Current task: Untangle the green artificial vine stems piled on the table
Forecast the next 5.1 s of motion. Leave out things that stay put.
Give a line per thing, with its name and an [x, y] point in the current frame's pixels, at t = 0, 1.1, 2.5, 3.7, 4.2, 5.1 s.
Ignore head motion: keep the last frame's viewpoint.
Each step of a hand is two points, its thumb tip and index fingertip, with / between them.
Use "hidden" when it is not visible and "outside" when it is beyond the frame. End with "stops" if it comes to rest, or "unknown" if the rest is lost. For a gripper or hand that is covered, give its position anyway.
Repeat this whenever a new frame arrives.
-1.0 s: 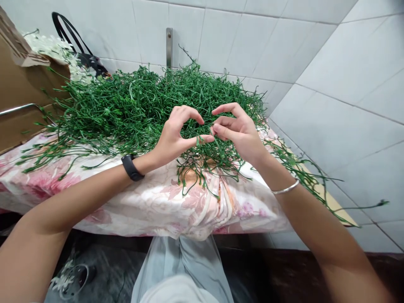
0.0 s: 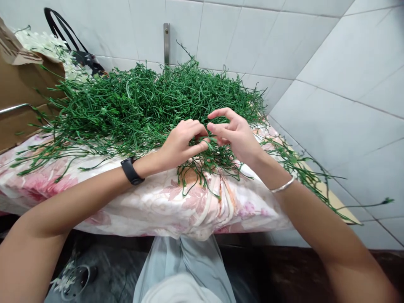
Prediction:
green artificial vine stem: [208, 136] [204, 129] [269, 90] hidden hidden hidden
green artificial vine stem: hidden hidden hidden [214, 124] [222, 123] [207, 133]
left hand: [209, 141]/[205, 144] [204, 127]/[206, 125] [197, 127]/[196, 130] [202, 129]/[203, 130] [198, 131]/[203, 134] [198, 136]/[203, 133]
right hand: [208, 126]/[210, 120] [207, 134]/[206, 134] [264, 96]/[256, 89] [225, 117]/[220, 126] [233, 116]/[222, 125] [213, 133]/[214, 136]

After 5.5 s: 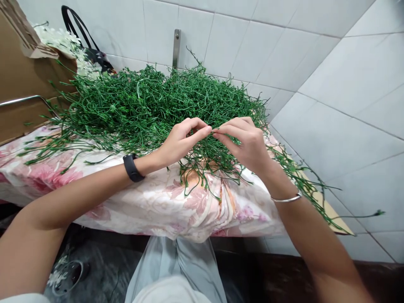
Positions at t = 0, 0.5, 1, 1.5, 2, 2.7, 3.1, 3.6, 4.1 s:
green artificial vine stem: [213, 131] [214, 136] [233, 124] hidden hidden hidden hidden hidden hidden
left hand: [211, 133]/[211, 135] [211, 139]/[209, 140] [201, 131]/[201, 134] [210, 140]/[210, 134] [209, 123]/[213, 115] [209, 133]/[202, 135] [212, 143]/[205, 141] [214, 143]/[207, 132] [210, 141]/[204, 143]
right hand: [216, 135]/[216, 136] [227, 128]/[221, 138] [250, 115]/[242, 125] [220, 132]/[216, 129] [226, 128]/[230, 133] [223, 129]/[223, 127] [215, 139]/[218, 141] [215, 136]/[218, 138] [219, 135]/[217, 133]

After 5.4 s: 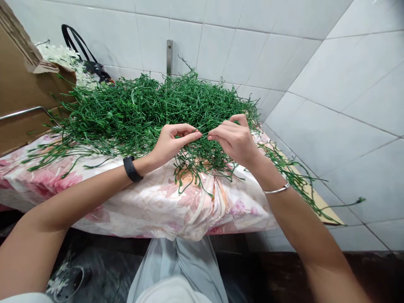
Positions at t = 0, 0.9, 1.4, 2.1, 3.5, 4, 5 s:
left hand: [203, 135]/[197, 139] [179, 94]/[179, 101] [201, 123]/[198, 128] [204, 128]/[200, 132] [197, 134]/[194, 139] [194, 129]/[192, 132] [202, 137]/[196, 141]
right hand: [209, 135]/[210, 139] [204, 132]/[201, 139] [217, 124]/[210, 118] [202, 143]/[201, 143] [225, 132]/[213, 135] [224, 124]/[219, 127] [213, 130]/[213, 137]

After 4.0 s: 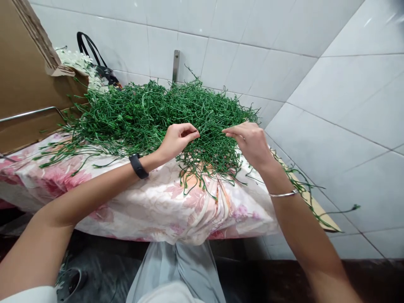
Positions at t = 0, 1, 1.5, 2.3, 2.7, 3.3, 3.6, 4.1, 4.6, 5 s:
green artificial vine stem: hidden hidden hidden hidden [205, 144] [205, 144] [207, 140] [214, 135] [219, 129] [221, 130]
left hand: [201, 135]/[198, 138] [208, 142]/[203, 146] [207, 138]/[201, 144] [204, 136]/[201, 139] [210, 149]/[205, 142] [208, 148]/[198, 151] [208, 144]/[202, 148] [206, 144]/[202, 144] [204, 144]/[201, 139] [207, 144]/[203, 136]
right hand: [229, 131]/[223, 134] [218, 137]/[218, 143] [218, 134]/[218, 142] [216, 137]/[213, 134] [210, 142]/[209, 148] [212, 140]/[214, 147] [216, 136]/[214, 143] [227, 127]/[226, 135] [245, 117]/[240, 125] [243, 117]/[241, 126]

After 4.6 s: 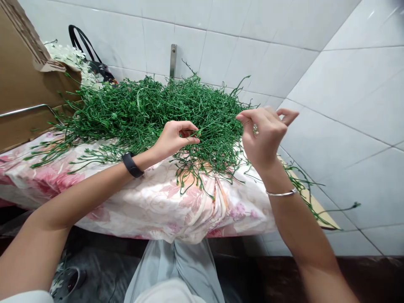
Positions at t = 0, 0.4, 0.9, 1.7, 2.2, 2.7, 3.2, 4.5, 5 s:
green artificial vine stem: [216, 125] [218, 126] [203, 129] [207, 134] [211, 131] [213, 129] [212, 129] [200, 130] [192, 135]
left hand: [201, 141]/[198, 136] [204, 141]/[199, 133] [207, 130]/[203, 133] [210, 139]/[204, 145] [210, 137]/[201, 148] [210, 135]/[201, 146] [210, 135]/[201, 147] [206, 130]/[211, 131] [200, 126]/[200, 132]
right hand: [242, 112]/[238, 122] [240, 113]/[238, 122] [208, 133]/[209, 136] [217, 130]/[216, 137] [227, 121]/[222, 132] [229, 118]/[223, 130] [228, 117]/[222, 130] [207, 134]/[210, 131] [205, 138]/[203, 144]

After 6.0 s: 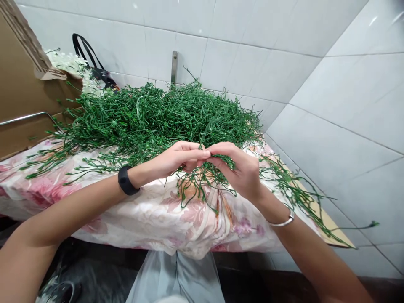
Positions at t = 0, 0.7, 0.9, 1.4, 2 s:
left hand: [210, 153]/[198, 164] [207, 155]/[199, 159] [206, 156]/[194, 162] [209, 156]/[200, 158] [206, 147]/[199, 150]
right hand: [211, 161]/[208, 155] [212, 159]/[206, 153] [205, 166]/[203, 157] [208, 152]/[209, 158] [206, 158]/[206, 151]

